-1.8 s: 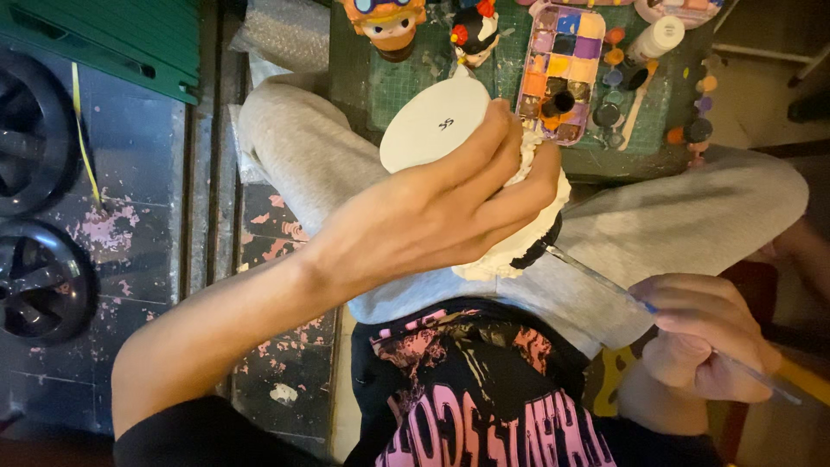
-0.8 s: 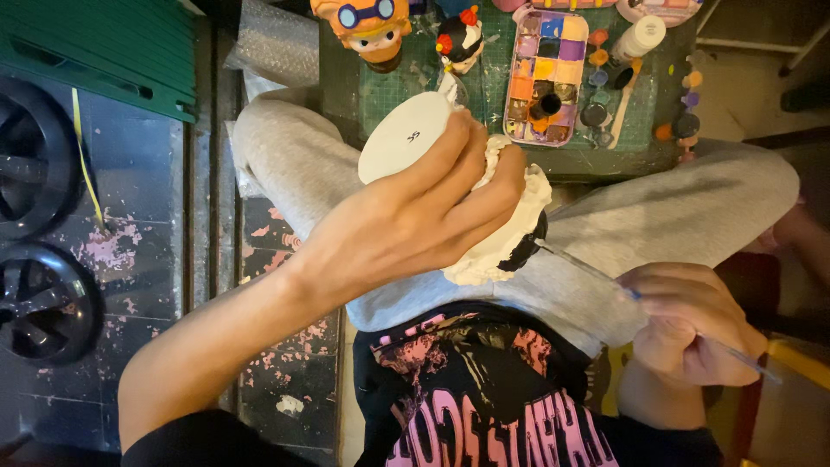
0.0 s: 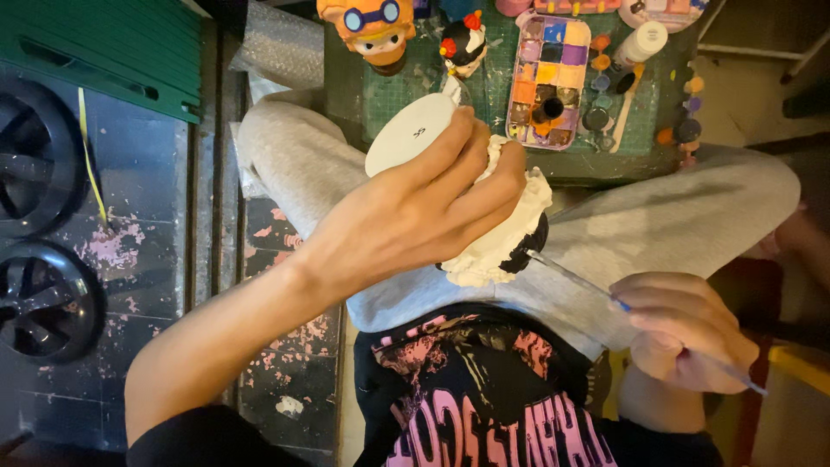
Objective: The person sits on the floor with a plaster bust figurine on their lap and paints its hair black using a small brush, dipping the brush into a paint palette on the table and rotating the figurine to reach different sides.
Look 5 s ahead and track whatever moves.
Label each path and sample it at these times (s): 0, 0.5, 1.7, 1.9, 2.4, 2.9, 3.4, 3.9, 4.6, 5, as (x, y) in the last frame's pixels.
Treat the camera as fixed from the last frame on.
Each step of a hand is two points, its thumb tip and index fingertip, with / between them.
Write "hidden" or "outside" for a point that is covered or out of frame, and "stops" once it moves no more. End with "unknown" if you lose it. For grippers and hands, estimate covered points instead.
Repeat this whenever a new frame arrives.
white plaster bust figurine with black hair: (482, 210) (484, 222) (485, 235) (486, 235) (485, 235) (486, 236) (498, 237) (498, 240) (501, 246) (539, 263)
thin blue paintbrush: (643, 319) (665, 312) (648, 320) (641, 323) (639, 327) (649, 332) (672, 312) (674, 313) (738, 282) (704, 363)
left hand: (463, 188)/(506, 145) (469, 186)/(503, 159) (465, 214)/(493, 182) (465, 214)/(493, 183) (466, 212)/(492, 182) (464, 214)/(493, 182) (472, 211)/(506, 184) (476, 214)/(509, 183) (471, 248)/(492, 190) (524, 318)/(549, 283)
right hand: (658, 347)/(638, 308) (694, 337)/(658, 299) (634, 307)/(629, 297) (620, 320)/(620, 302) (617, 325)/(618, 309) (633, 346)/(625, 318) (682, 315)/(665, 302) (674, 317)/(658, 300) (731, 304)/(715, 294) (732, 387)/(719, 364)

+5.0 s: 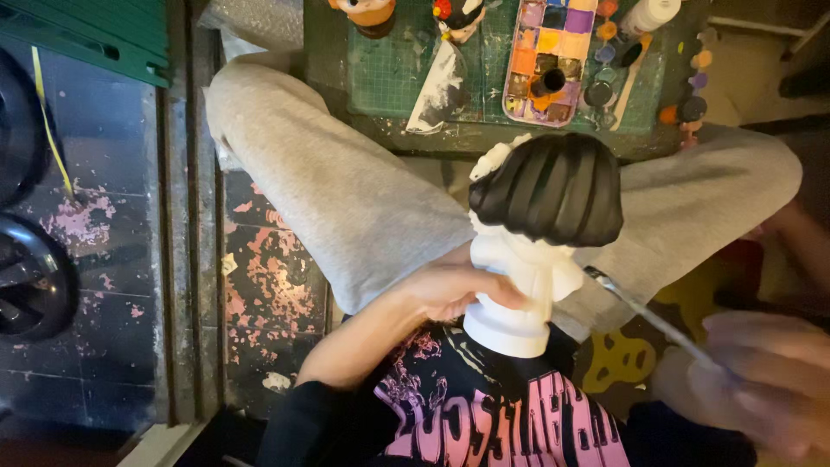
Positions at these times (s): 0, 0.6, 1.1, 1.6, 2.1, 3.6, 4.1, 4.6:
white plaster bust figurine with black hair: (532, 246) (540, 250) (543, 246) (545, 247) (543, 233) (513, 198) (519, 193) (516, 189)
thin blue paintbrush: (694, 350) (636, 353) (638, 342) (637, 338) (651, 326) (664, 237) (609, 262) (630, 255)
left hand: (515, 303)/(541, 267) (524, 306)/(553, 274) (529, 301)/(558, 271) (533, 301)/(558, 271) (538, 279)/(561, 263) (519, 234)/(532, 225) (510, 227)/(529, 217) (487, 240)/(515, 212)
right hand: (721, 375)/(708, 351) (639, 386)/(651, 358) (636, 359)/(645, 339) (639, 354)/(649, 334) (640, 321)/(644, 309) (662, 279)/(659, 243) (613, 313)/(597, 267) (644, 316)/(632, 275)

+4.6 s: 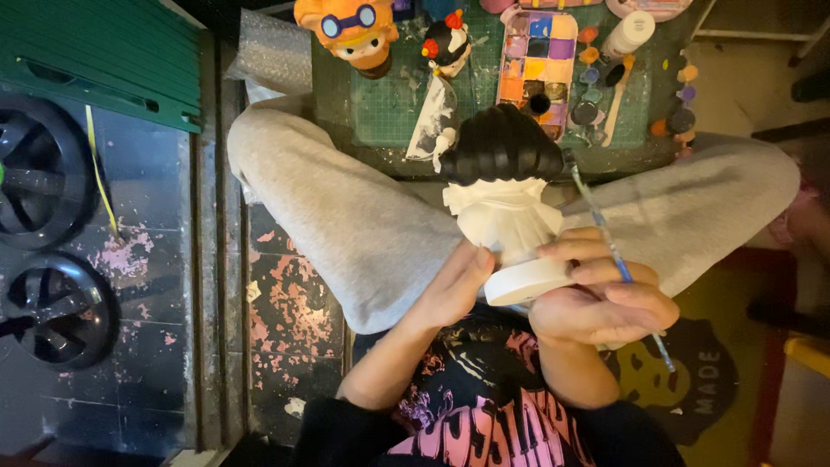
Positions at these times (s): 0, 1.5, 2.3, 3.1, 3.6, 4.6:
white plaster bust figurine with black hair: (508, 205) (493, 220) (494, 244) (498, 251) (499, 253) (503, 261)
thin blue paintbrush: (620, 263) (661, 282) (621, 284) (627, 287) (626, 282) (651, 292)
left hand: (484, 255)/(515, 228) (509, 275)/(483, 258) (500, 305)/(497, 283) (504, 312)/(501, 286) (503, 312)/(502, 284) (510, 324)/(514, 298)
right hand: (637, 323)/(624, 283) (705, 370)/(683, 303) (636, 299)/(614, 265) (635, 295)/(617, 266) (629, 293)/(611, 260) (647, 319)/(644, 277)

